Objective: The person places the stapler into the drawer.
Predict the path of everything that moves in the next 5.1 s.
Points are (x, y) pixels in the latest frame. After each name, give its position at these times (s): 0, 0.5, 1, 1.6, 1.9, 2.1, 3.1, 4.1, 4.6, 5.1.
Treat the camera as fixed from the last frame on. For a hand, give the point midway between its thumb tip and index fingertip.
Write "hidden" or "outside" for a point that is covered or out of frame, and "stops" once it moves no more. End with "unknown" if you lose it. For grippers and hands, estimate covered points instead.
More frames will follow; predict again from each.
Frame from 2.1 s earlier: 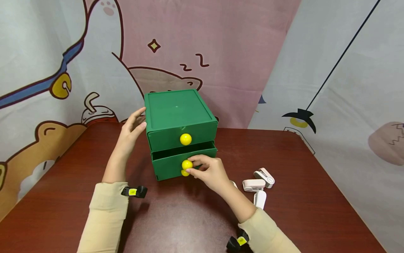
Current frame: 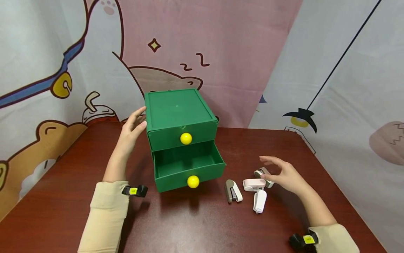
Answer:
pink and white mini stapler: (265, 177) (265, 176) (265, 176) (258, 160) (248, 156) (234, 153) (209, 154) (210, 162) stops
right hand: (265, 167) (268, 175) (268, 176) (261, 160) (251, 156) (238, 153) (210, 154) (241, 165) (251, 179) (253, 185)

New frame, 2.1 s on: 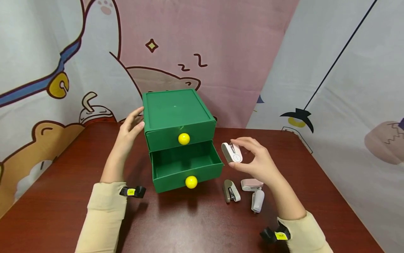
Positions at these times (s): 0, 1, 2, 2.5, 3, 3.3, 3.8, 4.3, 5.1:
pink and white mini stapler: (232, 153) (207, 155) (209, 162) stops
pink and white mini stapler: (251, 185) (251, 185) (251, 185) (251, 185) (252, 185) (251, 184) (250, 173) (245, 162) (213, 154)
right hand: (236, 153) (208, 154) (239, 165) (249, 179) (251, 185) (251, 183) (250, 172) (244, 160) (213, 153)

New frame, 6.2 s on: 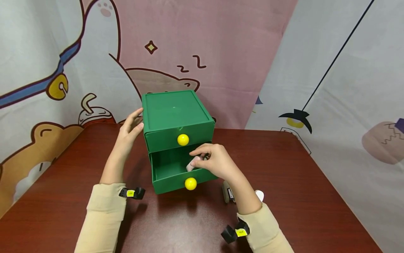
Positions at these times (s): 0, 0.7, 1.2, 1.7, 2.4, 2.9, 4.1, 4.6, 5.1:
gray-brown and white mini stapler: (229, 193) (229, 193) (229, 193) (229, 193) (231, 192) (231, 191) (212, 167) (187, 164) (174, 162)
right hand: (196, 159) (215, 160) (229, 173) (234, 187) (234, 192) (235, 191) (216, 168) (192, 164) (179, 163)

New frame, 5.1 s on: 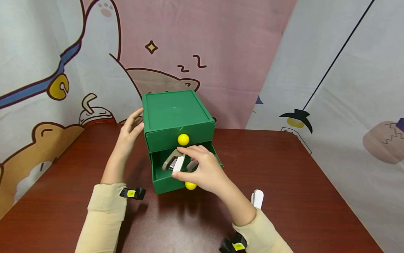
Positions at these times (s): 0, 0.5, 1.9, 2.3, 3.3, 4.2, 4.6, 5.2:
green drawer with yellow knob: (177, 183) (177, 183) (182, 175) (183, 174) (179, 158) stops
right hand: (179, 163) (177, 162) (192, 186) (192, 184) (186, 163) (188, 160) (192, 168) (187, 174)

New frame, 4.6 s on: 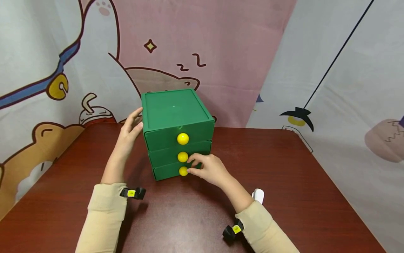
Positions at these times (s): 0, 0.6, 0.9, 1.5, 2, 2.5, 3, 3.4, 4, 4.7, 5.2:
green drawer with yellow knob: (179, 170) (179, 170) (180, 174) (183, 181) stops
right hand: (192, 168) (187, 174) (188, 180) (192, 193) (200, 191) (230, 183) (253, 189) (259, 195) (257, 198) (255, 195) (255, 190)

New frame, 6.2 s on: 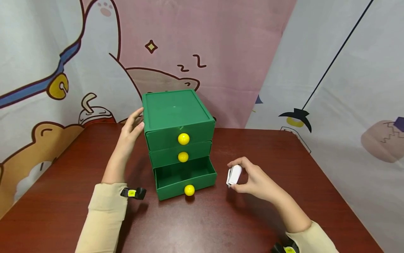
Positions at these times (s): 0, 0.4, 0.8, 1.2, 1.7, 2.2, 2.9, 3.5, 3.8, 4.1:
white mini stapler: (234, 176) (221, 169) (209, 166) (203, 166) (201, 167) (200, 172) (199, 168) stops
right hand: (236, 177) (223, 171) (211, 167) (205, 167) (202, 167) (202, 167) (197, 185) (192, 193) (189, 187) (187, 180)

